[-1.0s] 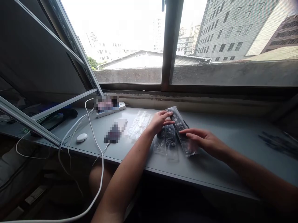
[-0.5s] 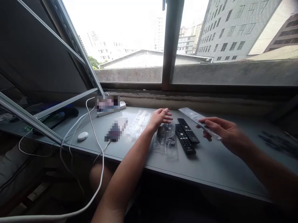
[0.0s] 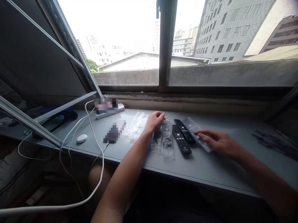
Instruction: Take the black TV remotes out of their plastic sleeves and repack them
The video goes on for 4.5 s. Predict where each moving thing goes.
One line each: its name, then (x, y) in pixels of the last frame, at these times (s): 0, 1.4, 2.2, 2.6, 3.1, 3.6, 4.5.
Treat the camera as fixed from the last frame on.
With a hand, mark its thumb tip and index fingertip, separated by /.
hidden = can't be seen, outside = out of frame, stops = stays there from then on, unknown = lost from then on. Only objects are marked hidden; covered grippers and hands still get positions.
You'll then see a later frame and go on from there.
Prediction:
black TV remote with round silver button: (184, 131) (182, 131) (183, 132) (182, 138) stops
clear plastic sleeve: (197, 134) (188, 127) stops
clear plastic sleeve: (133, 126) (133, 126) (131, 127) (130, 128) (165, 120) (174, 124) (185, 123)
left hand: (164, 114)/(164, 116) (157, 116)/(157, 117) (147, 118)/(145, 114) (146, 116)/(146, 117) (169, 114)/(169, 115) (174, 122)/(176, 120) (178, 129)/(185, 126)
right hand: (198, 135)/(193, 133) (180, 151)/(174, 138) (179, 150)/(175, 140) (179, 150)/(176, 140) (181, 148)/(176, 135) (181, 151)/(174, 138) (192, 137)/(190, 125)

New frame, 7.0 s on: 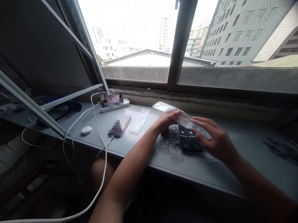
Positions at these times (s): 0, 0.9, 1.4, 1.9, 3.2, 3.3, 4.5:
clear plastic sleeve: (176, 115) (175, 111) (172, 109) (175, 114) (182, 114) (180, 114) (178, 113)
left hand: (182, 111)/(184, 112) (183, 112)/(182, 112) (182, 112)/(180, 111) (187, 116)/(186, 115) (175, 105)/(178, 104) (179, 108)/(182, 106) (178, 109)/(181, 106)
right hand: (195, 130)/(190, 120) (191, 133)/(186, 123) (190, 135)/(184, 124) (188, 136)/(183, 125) (191, 134)/(187, 125) (190, 136)/(185, 126) (189, 138)/(183, 125)

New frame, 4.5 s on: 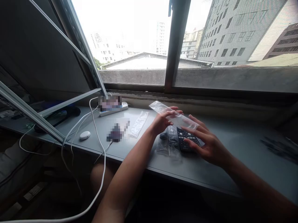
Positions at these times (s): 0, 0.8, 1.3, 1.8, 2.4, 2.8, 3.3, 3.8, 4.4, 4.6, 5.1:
black TV remote with round silver button: (192, 137) (192, 137) (192, 137) (190, 136) (190, 134) (190, 134) (194, 130) (194, 145) (193, 145) (193, 145) (196, 138)
clear plastic sleeve: (174, 115) (175, 116) (168, 112) stops
left hand: (175, 111)/(178, 108) (177, 110)/(179, 108) (169, 106)/(169, 105) (168, 106)/(168, 105) (168, 106)/(168, 105) (168, 107)/(168, 105) (168, 106)/(168, 106) (169, 108)/(168, 108) stops
right hand: (186, 140)/(180, 128) (186, 140)/(181, 127) (195, 129)/(192, 120) (189, 136)/(185, 133) (188, 135)/(188, 124) (188, 134)/(189, 124) (196, 128)/(195, 125) (188, 135)/(186, 130) (187, 137)/(188, 130) (186, 140)/(186, 130) (191, 134)/(192, 123)

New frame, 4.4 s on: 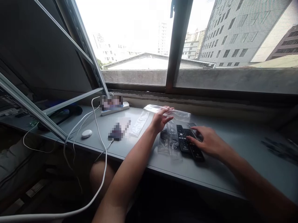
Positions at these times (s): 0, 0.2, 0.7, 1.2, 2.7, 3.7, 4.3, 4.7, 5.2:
black TV remote with round silver button: (194, 145) (193, 144) (197, 138) (205, 127) (200, 125) (201, 128) (199, 124) (201, 124) (200, 127)
right hand: (188, 137)/(189, 130) (186, 140)/(187, 130) (191, 133)/(193, 123) (201, 121)/(197, 121) (201, 122)/(194, 122) (193, 129)/(195, 125) (197, 124)/(195, 124) (203, 122)/(196, 120) (201, 121)/(196, 123)

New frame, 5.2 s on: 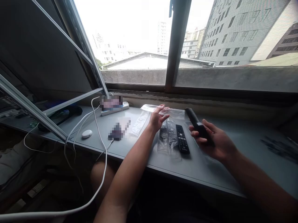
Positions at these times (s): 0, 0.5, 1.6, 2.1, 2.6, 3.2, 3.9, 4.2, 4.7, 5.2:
right hand: (200, 120)/(195, 122) (200, 122)/(193, 121) (202, 121)/(194, 122) (195, 128)/(191, 122) (191, 129)/(191, 124) (196, 124)/(193, 124) (202, 122)/(193, 124) stops

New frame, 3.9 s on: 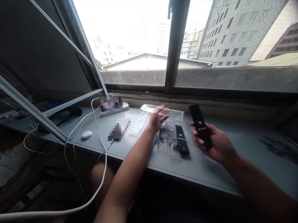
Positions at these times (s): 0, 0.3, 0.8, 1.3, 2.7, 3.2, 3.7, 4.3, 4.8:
black TV remote with round silver button: (201, 126) (199, 124) (200, 124) (198, 126) (194, 124) (196, 128) (195, 124) (200, 125) (198, 126)
right hand: (201, 122)/(192, 124) (201, 120)/(193, 123) (201, 120)/(197, 123) (200, 122)/(196, 125) (193, 127)/(193, 122) (191, 128)/(192, 126) (192, 126)/(191, 123) (202, 121)/(194, 121) (200, 122)/(194, 122)

